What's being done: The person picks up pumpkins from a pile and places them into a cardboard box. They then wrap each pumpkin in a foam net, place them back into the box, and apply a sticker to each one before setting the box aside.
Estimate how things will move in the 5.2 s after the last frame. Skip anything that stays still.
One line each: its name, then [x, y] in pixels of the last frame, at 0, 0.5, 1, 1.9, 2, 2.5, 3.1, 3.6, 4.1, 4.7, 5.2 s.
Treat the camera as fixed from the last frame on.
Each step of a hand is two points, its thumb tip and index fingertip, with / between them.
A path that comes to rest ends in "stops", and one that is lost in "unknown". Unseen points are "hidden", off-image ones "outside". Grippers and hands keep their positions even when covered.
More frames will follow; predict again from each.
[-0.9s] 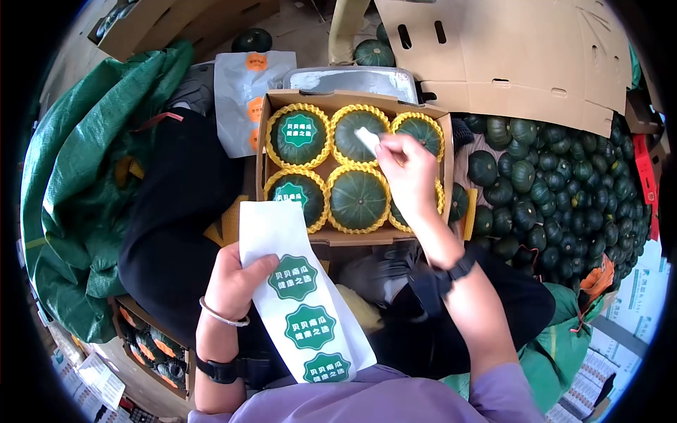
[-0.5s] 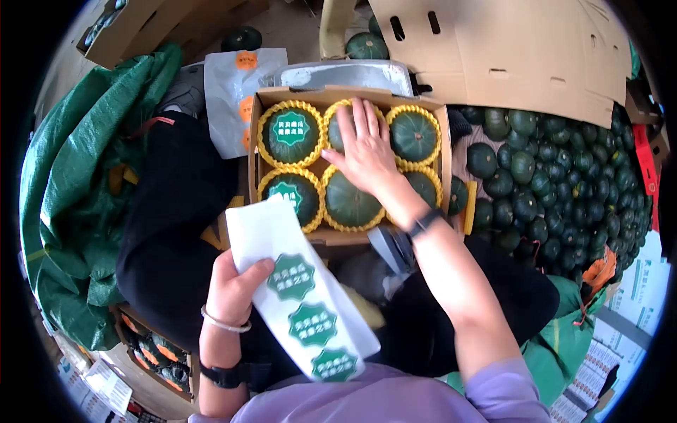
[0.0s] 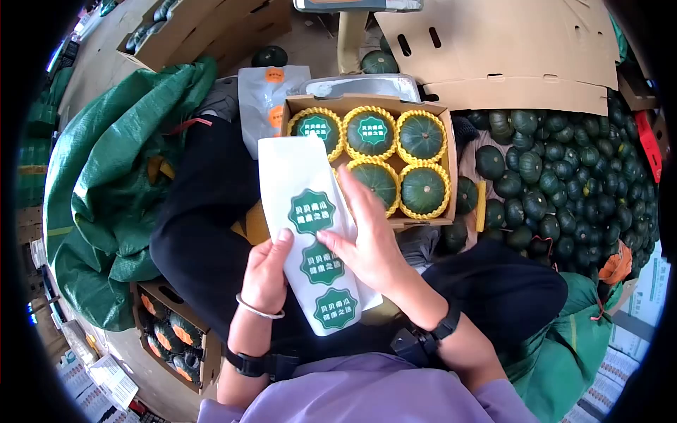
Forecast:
white sticker backing sheet: [310, 235] [328, 251] [302, 242] [308, 218] [300, 219] [326, 187] [321, 180] [308, 231] [312, 206] [89, 72] [89, 72]
green label sticker: [311, 211] [323, 240] [380, 181] [373, 190] stops
green label sticker: [322, 263] [335, 288] [306, 276] [316, 234] [317, 236] [427, 129] [426, 135] stops
green label sticker: [335, 309] [345, 327] [324, 319] [329, 287] [335, 281] [333, 265] [333, 246] [334, 252] [429, 182] [430, 189] [430, 189]
left hand: [283, 231]/[304, 232] [319, 277]/[327, 267] [289, 266]/[297, 250] [297, 248]/[315, 249] [314, 260]/[325, 257] [308, 252]/[309, 215] [302, 230]/[289, 186] [350, 283]/[345, 251] [297, 261]/[294, 225] [147, 168]/[146, 151] unknown
right hand: [321, 237]/[336, 184] [339, 264]/[335, 248] [389, 193]/[392, 186] [336, 255]/[335, 216] [335, 267]/[327, 240] [431, 141]/[435, 138] [370, 185]/[376, 157] [353, 277]/[345, 257] [424, 200]/[428, 197] [487, 127]/[490, 126] unknown

